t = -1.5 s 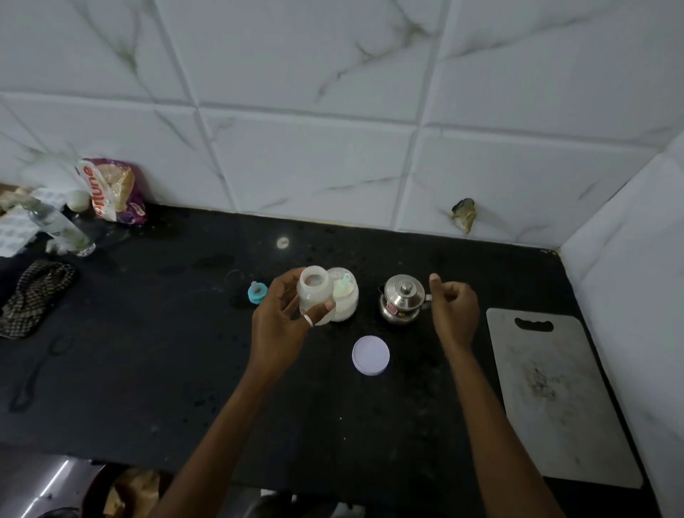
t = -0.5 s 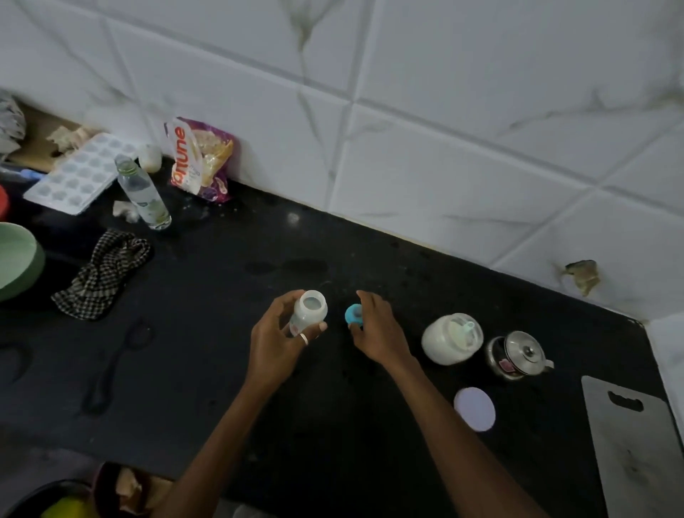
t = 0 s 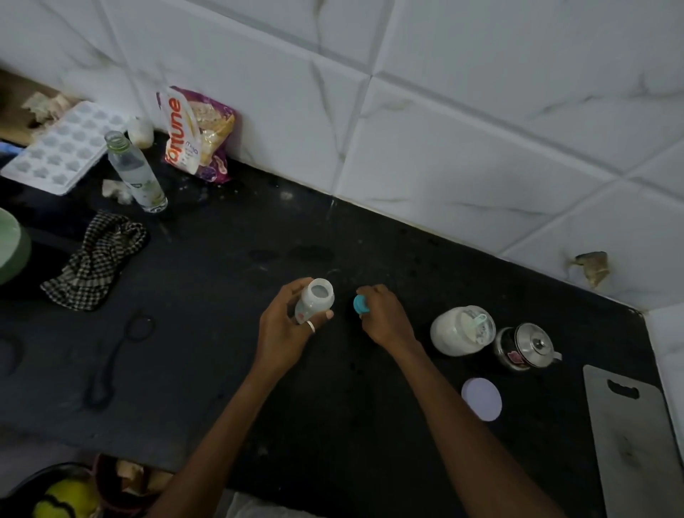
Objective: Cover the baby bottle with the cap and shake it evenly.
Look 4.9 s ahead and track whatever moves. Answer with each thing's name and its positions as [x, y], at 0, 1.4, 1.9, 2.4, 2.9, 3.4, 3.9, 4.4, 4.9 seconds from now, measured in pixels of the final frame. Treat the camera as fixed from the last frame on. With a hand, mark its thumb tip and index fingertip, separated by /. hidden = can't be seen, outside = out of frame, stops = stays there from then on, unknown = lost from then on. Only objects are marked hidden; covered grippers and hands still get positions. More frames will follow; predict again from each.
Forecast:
clear baby bottle: [313, 302] outside outside outside outside outside outside outside outside
left hand: [330, 315]/[311, 282] outside outside outside outside outside outside outside outside
right hand: [365, 317]/[361, 288] outside outside unknown

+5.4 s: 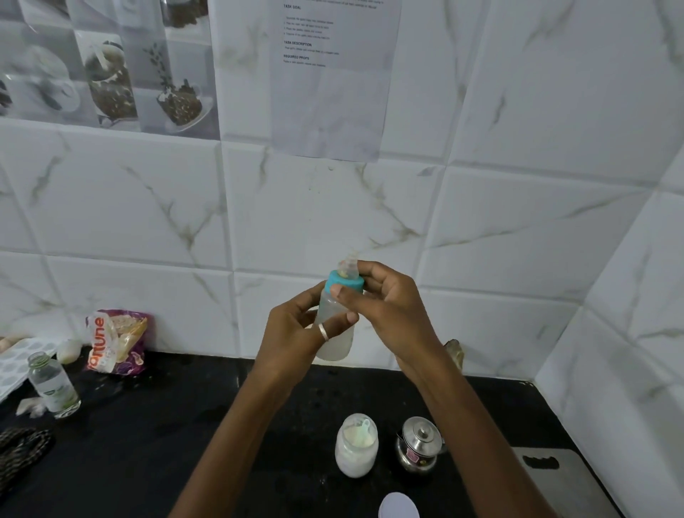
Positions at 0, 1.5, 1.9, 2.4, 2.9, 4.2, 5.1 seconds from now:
clear baby bottle: [336, 323] [322, 320] [323, 316] [329, 342] [346, 290] [321, 315] [344, 287]
blue bottle cap with clear nipple: [345, 281] [336, 284] [335, 275] [344, 302] [376, 263] [344, 276] [378, 262]
left hand: [352, 312]/[343, 281] [329, 322]/[321, 282] [336, 307]/[324, 272] [331, 352]/[318, 297] [236, 308]/[243, 297] [246, 277]/[254, 271] [252, 283]/[260, 277]
right hand: [336, 287]/[341, 264] [320, 279]/[329, 265] [324, 280]/[333, 261] [318, 321]/[327, 305] [344, 275]/[345, 270] [325, 291]/[328, 281] [343, 276]/[344, 264]

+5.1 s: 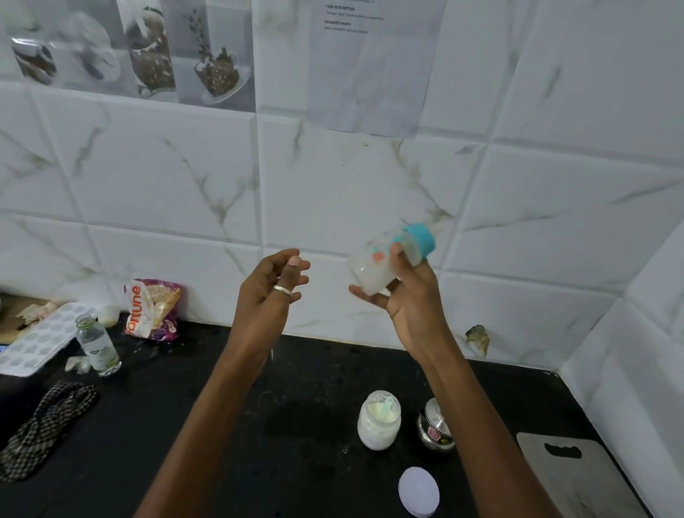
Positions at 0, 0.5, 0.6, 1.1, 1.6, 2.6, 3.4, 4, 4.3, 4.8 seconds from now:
clear baby bottle: [383, 264] [386, 267] [365, 287] [369, 286] [368, 282] [379, 278] [375, 279] [381, 262] stops
blue bottle cap with clear nipple: [419, 239] [422, 242] [389, 249] [396, 248] [396, 245] [410, 243] [405, 244] [415, 231] stops
left hand: [293, 256]/[299, 251] [293, 260]/[299, 253] [293, 262]/[301, 255] [298, 258]/[303, 253] [296, 255]/[301, 249] [297, 257]/[304, 251] [297, 255]/[304, 249] [291, 239]/[297, 235] [294, 236]/[301, 233] [292, 233]/[298, 231]
right hand: [384, 252]/[382, 241] [384, 255]/[387, 245] [369, 263]/[372, 252] [375, 265]/[377, 248] [367, 260]/[375, 245] [384, 255]/[388, 242] [375, 259]/[385, 243] [385, 244]/[388, 233] [381, 243]/[386, 237] [379, 241]/[383, 236]

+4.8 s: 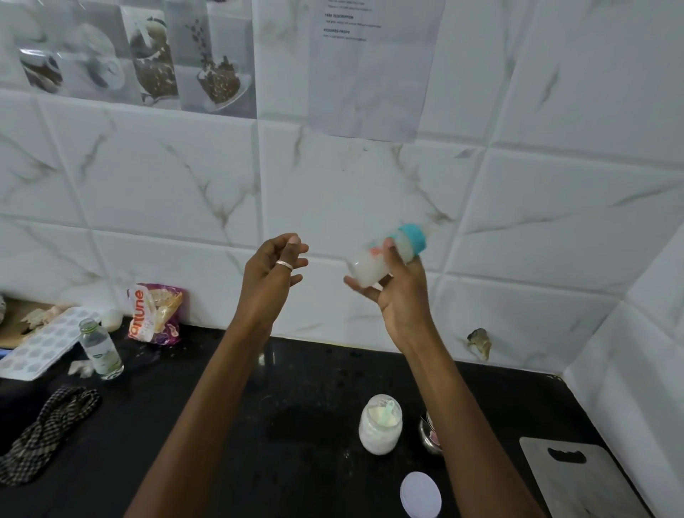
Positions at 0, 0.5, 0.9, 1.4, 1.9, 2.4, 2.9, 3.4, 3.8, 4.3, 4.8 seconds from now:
clear baby bottle: [378, 261] [371, 269] [386, 263] [389, 264] [382, 271] [373, 275] [372, 276] [384, 260] [366, 279] [371, 273] [393, 258]
blue bottle cap with clear nipple: [411, 238] [403, 240] [420, 239] [425, 243] [412, 240] [400, 242] [396, 241] [420, 234] [391, 244] [399, 241] [429, 237]
right hand: [378, 245]/[383, 239] [372, 250]/[383, 239] [384, 243]/[392, 238] [386, 247]/[394, 241] [382, 252]/[391, 237] [374, 255]/[383, 237] [371, 253]/[385, 236] [386, 239]/[395, 229] [367, 257]/[377, 241] [369, 251]/[383, 236] [392, 241]/[401, 231]

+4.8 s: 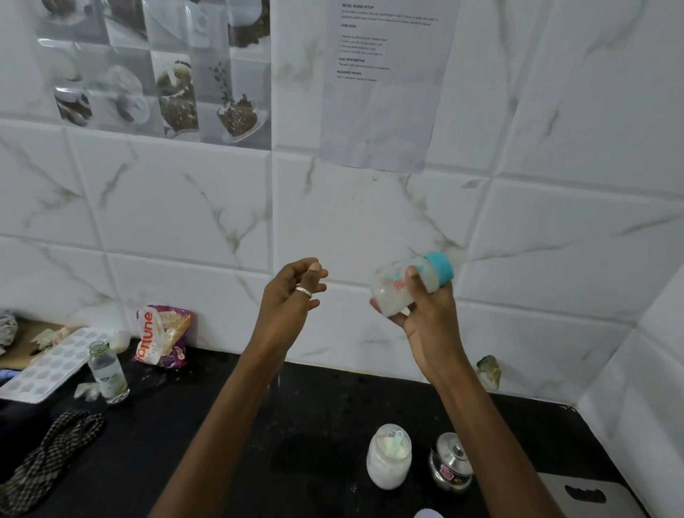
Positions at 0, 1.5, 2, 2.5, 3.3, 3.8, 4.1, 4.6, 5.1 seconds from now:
clear baby bottle: [403, 287] [383, 304] [403, 287] [409, 287] [388, 292] [368, 307] [376, 301] [399, 284] [406, 281]
blue bottle cap with clear nipple: [438, 267] [409, 272] [437, 263] [446, 268] [418, 265] [392, 274] [402, 270] [433, 264] [443, 266]
right hand: [402, 271]/[410, 260] [380, 288]/[395, 267] [398, 268]/[411, 257] [407, 270]/[418, 261] [388, 271]/[399, 259] [369, 287]/[380, 269] [378, 280]/[388, 266] [402, 267]/[413, 256] [408, 267]/[413, 260]

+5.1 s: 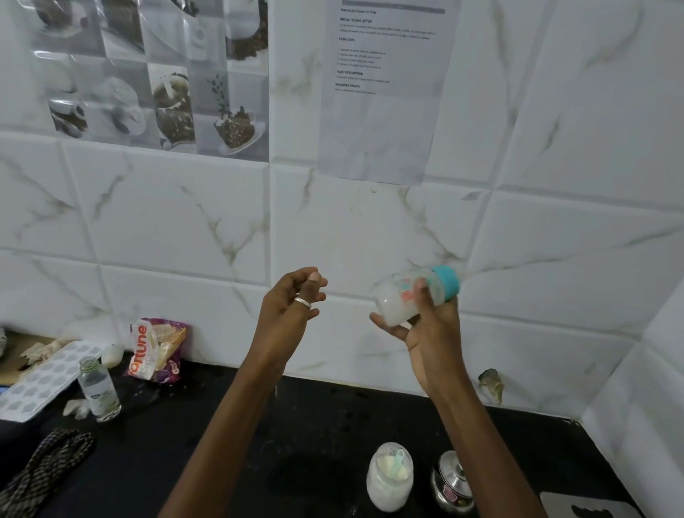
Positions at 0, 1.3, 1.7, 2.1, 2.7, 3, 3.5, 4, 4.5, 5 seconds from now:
clear baby bottle: [407, 297] [383, 320] [385, 317] [400, 303] [395, 308] [387, 307] [395, 308] [368, 335] [392, 314] [389, 312]
blue bottle cap with clear nipple: [446, 282] [410, 289] [414, 287] [435, 286] [428, 287] [419, 283] [430, 289] [390, 298] [422, 287] [421, 285]
left hand: [311, 273]/[317, 269] [303, 276]/[309, 272] [302, 275]/[308, 272] [302, 276]/[309, 272] [297, 275]/[303, 272] [296, 276]/[302, 272] [297, 278]/[304, 274] [300, 279]/[307, 274] stops
right hand: [409, 283]/[414, 275] [383, 307]/[393, 286] [386, 298]/[397, 285] [402, 293]/[404, 284] [395, 297]/[399, 286] [387, 296]/[394, 283] [395, 294]/[401, 287] [368, 321]/[376, 299] [389, 299]/[398, 284] [394, 292]/[396, 284]

